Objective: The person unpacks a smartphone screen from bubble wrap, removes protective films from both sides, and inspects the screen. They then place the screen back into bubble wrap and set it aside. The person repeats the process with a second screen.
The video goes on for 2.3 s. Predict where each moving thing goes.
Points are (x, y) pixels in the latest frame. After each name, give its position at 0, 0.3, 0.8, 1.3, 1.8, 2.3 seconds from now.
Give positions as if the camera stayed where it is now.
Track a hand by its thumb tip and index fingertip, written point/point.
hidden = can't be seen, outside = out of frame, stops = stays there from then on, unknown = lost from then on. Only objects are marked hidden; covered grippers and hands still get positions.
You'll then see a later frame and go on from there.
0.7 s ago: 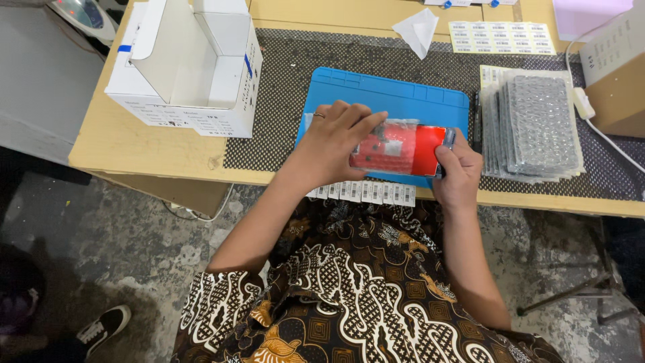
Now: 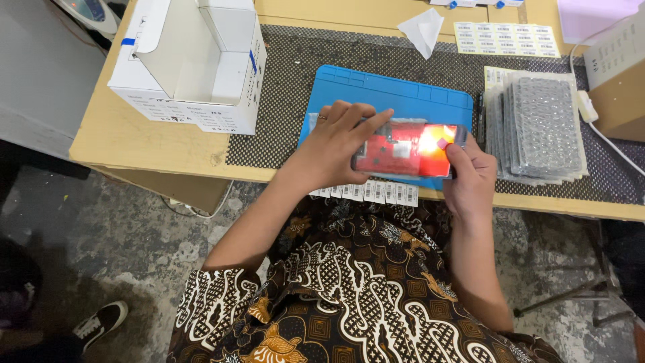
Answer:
red-backed smartphone screen: (406, 149) (410, 150) (473, 147) (428, 169) (416, 170) (434, 121)
clear bubble wrap sleeve: (368, 143) (365, 144) (319, 108) (310, 112) (310, 117) (310, 117)
left hand: (360, 173)/(389, 113) (358, 173)/(383, 115) (337, 142)/(316, 75) (343, 122)/(332, 99) (388, 187)/(409, 158) (410, 146)/(421, 109)
right hand: (446, 142)/(434, 150) (449, 149)/(441, 151) (526, 151)/(518, 173) (483, 147)/(470, 175) (481, 104)/(433, 148) (437, 164)/(460, 126)

